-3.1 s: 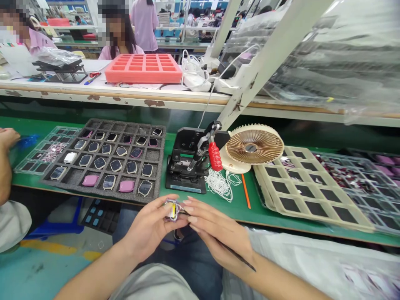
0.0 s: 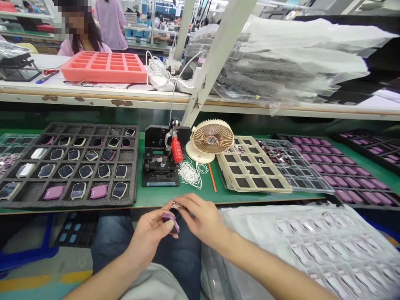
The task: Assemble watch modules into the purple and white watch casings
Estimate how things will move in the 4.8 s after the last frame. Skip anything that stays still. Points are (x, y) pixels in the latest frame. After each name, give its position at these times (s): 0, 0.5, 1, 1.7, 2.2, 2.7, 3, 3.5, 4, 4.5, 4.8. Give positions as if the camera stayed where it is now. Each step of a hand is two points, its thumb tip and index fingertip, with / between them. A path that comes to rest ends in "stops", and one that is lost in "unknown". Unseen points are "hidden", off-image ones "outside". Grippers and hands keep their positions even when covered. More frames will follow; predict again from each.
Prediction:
black tweezers: (182, 208) (195, 213) (185, 226) (183, 218) (212, 245) (295, 227) (309, 229) (211, 226) (211, 243) (197, 259) (195, 260)
purple-framed watch module: (171, 221) (162, 218) (157, 222) (161, 235) (190, 226) (191, 236) (190, 237) (188, 236) (181, 235) stops
purple watch back cover: hidden hidden hidden hidden hidden hidden hidden (193, 224) (193, 231) (182, 235) (180, 235)
left hand: (175, 220)/(176, 218) (163, 218)/(165, 213) (162, 227)/(158, 217) (169, 240)/(166, 233) (193, 223)/(188, 210) (193, 231)/(194, 225) (188, 233)/(192, 223) (188, 238)/(194, 225) (180, 245)/(182, 222) (182, 254)/(182, 222) (180, 255)/(180, 222)
right hand: (180, 206)/(175, 201) (182, 210)/(174, 204) (168, 228)/(165, 225) (167, 246)/(161, 224) (203, 238)/(203, 222) (287, 230)/(293, 228) (288, 225)/(293, 227) (198, 222)/(199, 232) (196, 242)/(194, 233) (195, 249)/(186, 239) (195, 250)/(184, 240)

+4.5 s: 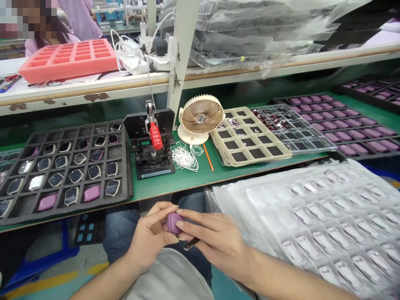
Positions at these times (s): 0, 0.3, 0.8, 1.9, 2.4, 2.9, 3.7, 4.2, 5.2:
black tweezers: (192, 242) (189, 244) (184, 235) (166, 161) (174, 168) hidden hidden (125, 121) hidden
closed purple watch casing: hidden hidden hidden hidden (147, 161) (153, 159) (105, 155) (115, 153) (115, 153)
purple-framed watch module: (173, 223) (172, 223) (168, 215) (161, 177) (158, 175) (150, 179) hidden hidden hidden
purple watch back cover: (176, 222) (174, 222) (169, 215) (162, 177) (159, 175) (151, 179) hidden hidden hidden
left hand: (177, 240)/(175, 209) (176, 241)/(174, 210) (165, 215)/(165, 202) (158, 179)/(165, 174) (156, 180)/(163, 173) (148, 185)/(152, 174) (157, 167)/(154, 158) unknown
right hand: (189, 233)/(179, 225) (189, 234)/(178, 226) (179, 225)/(172, 211) (160, 152)/(152, 135) (163, 150)/(160, 147) (157, 162)/(153, 158) (113, 159)/(110, 154) (113, 121)/(116, 120) (173, 151)/(172, 153)

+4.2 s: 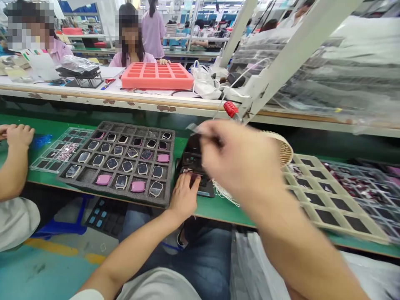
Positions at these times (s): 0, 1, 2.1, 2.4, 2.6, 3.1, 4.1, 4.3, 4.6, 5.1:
black tweezers: (212, 140) hidden (231, 254) (234, 256) (233, 252) (233, 254) (268, 229) (258, 197) (277, 197) (340, 180)
purple-framed watch module: (148, 155) (152, 155) (222, 229) (227, 229) (222, 227) (220, 227) (214, 224) (225, 232) (225, 234) (235, 241)
right hand: (202, 136)/(201, 136) (258, 184)/(254, 185) (204, 238)/(197, 230) (208, 239)/(202, 230) (207, 236)/(198, 230) (207, 238)/(198, 232) (243, 215)/(237, 208) (242, 191)/(238, 190) (260, 187)/(253, 193) (321, 175)/(308, 178)

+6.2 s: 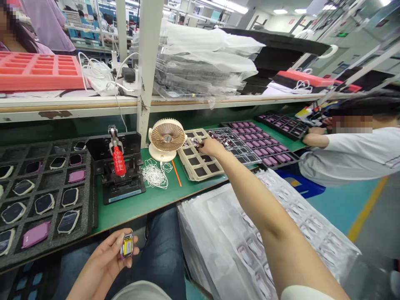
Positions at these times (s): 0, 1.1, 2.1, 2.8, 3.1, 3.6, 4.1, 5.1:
black tweezers: (200, 145) hidden (132, 261) (134, 264) (135, 261) (145, 232) (234, 203) (169, 219)
purple-framed watch module: (127, 245) hidden (125, 228) (119, 227) (119, 227) (128, 235) (142, 238) (139, 247)
right hand: (198, 149)/(202, 147) (203, 146)/(204, 143) (142, 233)/(132, 239) (134, 237)/(126, 235) (132, 235)/(125, 233) (126, 251)/(136, 228) (224, 203)/(222, 204) (149, 222)/(159, 229)

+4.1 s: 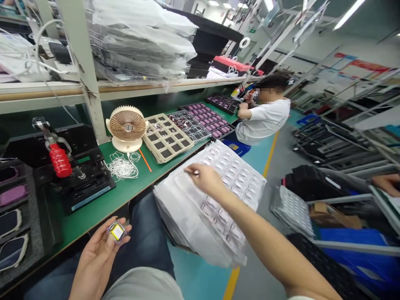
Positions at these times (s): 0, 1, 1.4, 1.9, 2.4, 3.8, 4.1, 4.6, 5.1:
black tweezers: (193, 172) (139, 204) (137, 209) (123, 249) (116, 267) (119, 228) (118, 228) (115, 232) (116, 224)
purple-framed watch module: (117, 231) (112, 240) (101, 248) (97, 246) (93, 242) (96, 251) (97, 251) (97, 253) (96, 247)
purple watch back cover: hidden (120, 220) (112, 226) (101, 243) (94, 240) (97, 249) (98, 249) (97, 252) (97, 245)
left hand: (113, 231)/(115, 218) (111, 244)/(117, 223) (99, 258)/(101, 233) (102, 261)/(92, 235) (91, 251)/(92, 226) (88, 253)/(94, 241) (88, 255)/(96, 244) (84, 256)/(90, 246) (87, 254)/(92, 239)
right hand: (187, 174)/(185, 176) (119, 213)/(132, 216) (111, 238)/(118, 225) (107, 252)/(95, 240) (113, 243)/(93, 241) (95, 236)/(120, 246) (97, 237)/(118, 247) (94, 245)/(112, 255) (92, 240)/(109, 248)

